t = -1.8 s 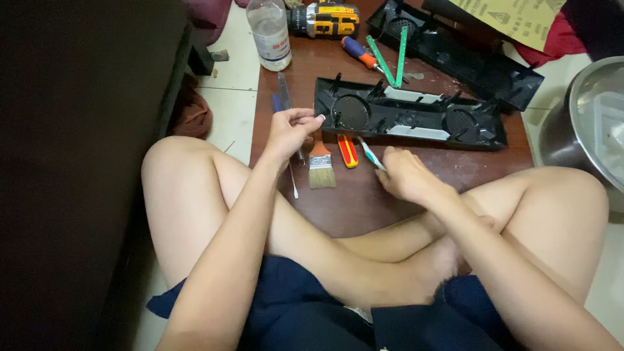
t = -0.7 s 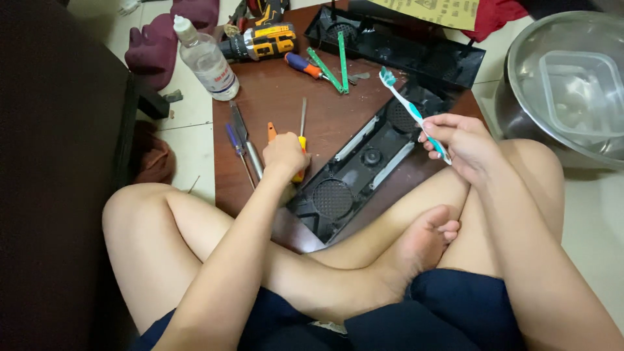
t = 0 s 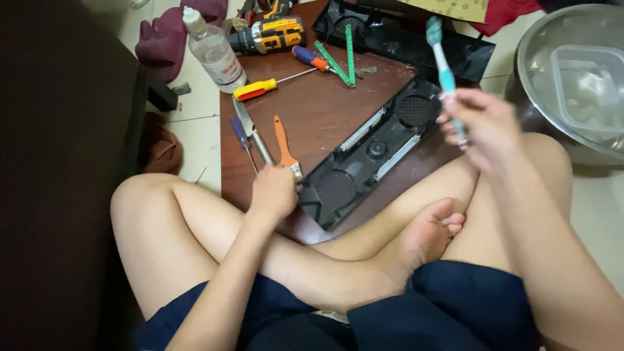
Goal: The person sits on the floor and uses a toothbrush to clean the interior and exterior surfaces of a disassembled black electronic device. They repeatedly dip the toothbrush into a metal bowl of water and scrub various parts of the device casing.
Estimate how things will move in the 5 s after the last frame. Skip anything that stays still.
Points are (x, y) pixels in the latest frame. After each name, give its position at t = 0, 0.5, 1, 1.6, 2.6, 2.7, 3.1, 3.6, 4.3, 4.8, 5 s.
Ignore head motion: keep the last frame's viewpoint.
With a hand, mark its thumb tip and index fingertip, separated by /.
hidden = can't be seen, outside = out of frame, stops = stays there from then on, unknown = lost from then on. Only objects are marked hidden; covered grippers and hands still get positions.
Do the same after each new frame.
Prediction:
white and teal toothbrush: (448, 82) (568, 98) (566, 94) (587, 94) (360, 126) (367, 127) (365, 120) (366, 114) (324, 121) (325, 123) (333, 122)
black speaker casing with silver strips: (375, 151) (349, 136) (351, 136) (354, 137) (352, 126) (350, 127) (351, 128) (354, 129) stops
left hand: (295, 189)/(285, 185) (261, 145)/(254, 136) (258, 148)/(250, 147) (262, 150)/(253, 151) (303, 183)/(264, 120) (302, 185)/(266, 121) (303, 186)/(267, 122) (304, 187)/(271, 123) (305, 190)/(264, 120) stops
right hand: (449, 104)/(444, 99) (570, 115)/(576, 107) (568, 102)/(570, 102) (589, 107)/(593, 105) (382, 114)/(371, 106) (387, 122)/(375, 117) (383, 105)/(373, 98) (388, 110)/(377, 102) (342, 116)/(332, 110) (344, 120)/(335, 112) (353, 121)/(344, 114)

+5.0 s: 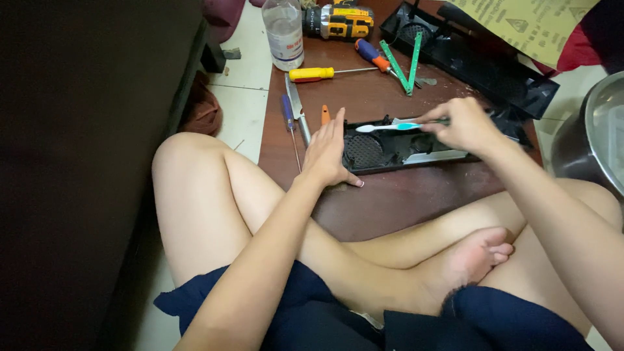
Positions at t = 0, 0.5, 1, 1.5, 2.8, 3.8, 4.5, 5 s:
white and teal toothbrush: (403, 126) (421, 130) (383, 134) (379, 133) (387, 135) (411, 123) (392, 130) (390, 139)
left hand: (359, 187)/(339, 107) (356, 191)/(328, 112) (353, 187)/(331, 120) stops
right hand: (425, 130)/(417, 121) (444, 135)/(437, 123) (406, 133)/(395, 125) (417, 140)/(389, 125) (417, 142)/(396, 132) (432, 126)/(423, 115) (413, 133)/(405, 124) (412, 144)/(402, 136)

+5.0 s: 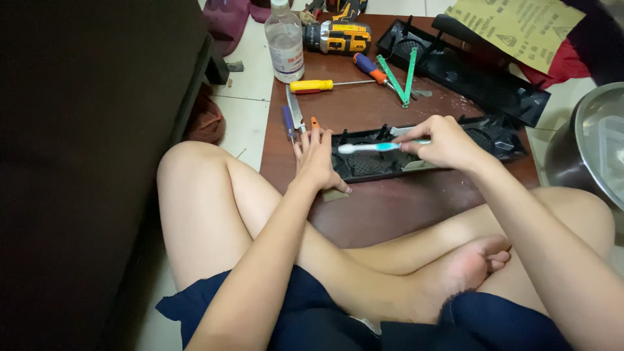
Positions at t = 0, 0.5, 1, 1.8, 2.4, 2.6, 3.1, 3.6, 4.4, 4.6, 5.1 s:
white and teal toothbrush: (385, 147) (381, 146) (379, 157) (380, 161) (423, 160) (398, 161) (407, 167) (413, 161) (423, 152) (430, 152) (423, 153)
left hand: (348, 193)/(329, 131) (348, 192)/(328, 131) (347, 192)/(329, 131) (345, 190)/(330, 131) (349, 186)/(338, 120) (333, 172)/(337, 115) (333, 165)/(340, 106) (328, 163)/(340, 103) (331, 163)/(342, 103) stops
right hand: (407, 151)/(397, 144) (400, 148)/(392, 139) (400, 155)/(391, 145) (401, 162)/(393, 155) (448, 160)/(439, 154) (421, 164)/(414, 158) (425, 181)/(423, 172) (431, 164)/(431, 157) (456, 133)/(451, 152) (454, 137)/(450, 154) (451, 138)/(449, 157)

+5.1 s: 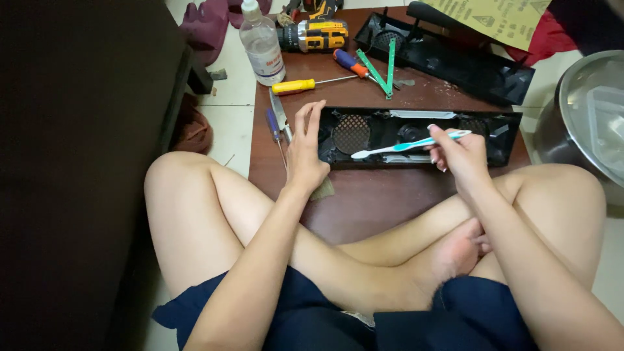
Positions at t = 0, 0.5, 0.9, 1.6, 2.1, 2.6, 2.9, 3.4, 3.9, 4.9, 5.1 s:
white and teal toothbrush: (410, 144) (395, 148) (401, 146) (398, 158) (399, 137) (396, 145) (395, 145) (404, 148) (399, 149) stops
right hand: (436, 127)/(436, 146) (416, 138)/(415, 156) (420, 133)/(419, 152) (421, 148)/(417, 165) (407, 121)/(422, 129) (412, 129)/(414, 154) (409, 133)/(408, 137) (429, 127)/(420, 142) (418, 132)/(412, 143) stops

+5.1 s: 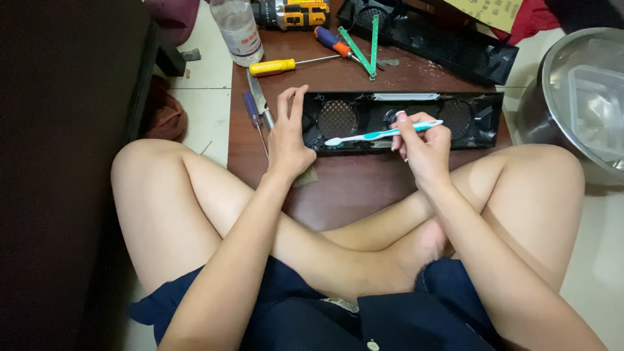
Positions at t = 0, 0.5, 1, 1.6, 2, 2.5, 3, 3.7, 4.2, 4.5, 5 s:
white and teal toothbrush: (382, 134) (384, 134) (399, 132) (403, 129) (435, 118) (428, 121) (422, 121) (430, 123) (429, 122) (428, 124) (450, 120)
right hand: (404, 113)/(397, 127) (399, 117)/(396, 129) (418, 110)/(412, 126) (428, 105)/(424, 121) (459, 99)/(458, 113) (456, 97)/(447, 113) (452, 97)/(441, 116) (465, 98)/(450, 117) (453, 98)/(441, 118) (461, 99)/(451, 120) (476, 93)/(465, 117)

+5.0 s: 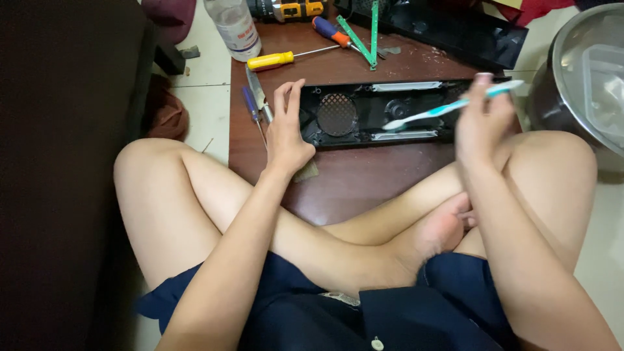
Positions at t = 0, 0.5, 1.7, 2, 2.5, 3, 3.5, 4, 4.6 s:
white and teal toothbrush: (449, 107) (468, 104) (478, 103) (491, 98) (469, 100) (473, 103) (481, 96) (467, 95) (459, 104)
right hand: (475, 78)/(465, 104) (507, 73)/(496, 97) (511, 82)/(505, 89) (524, 77)/(514, 87) (508, 79)/(492, 97) (494, 80)/(483, 97) (519, 80)/(500, 97) (494, 77)/(483, 91) (495, 81)/(478, 100)

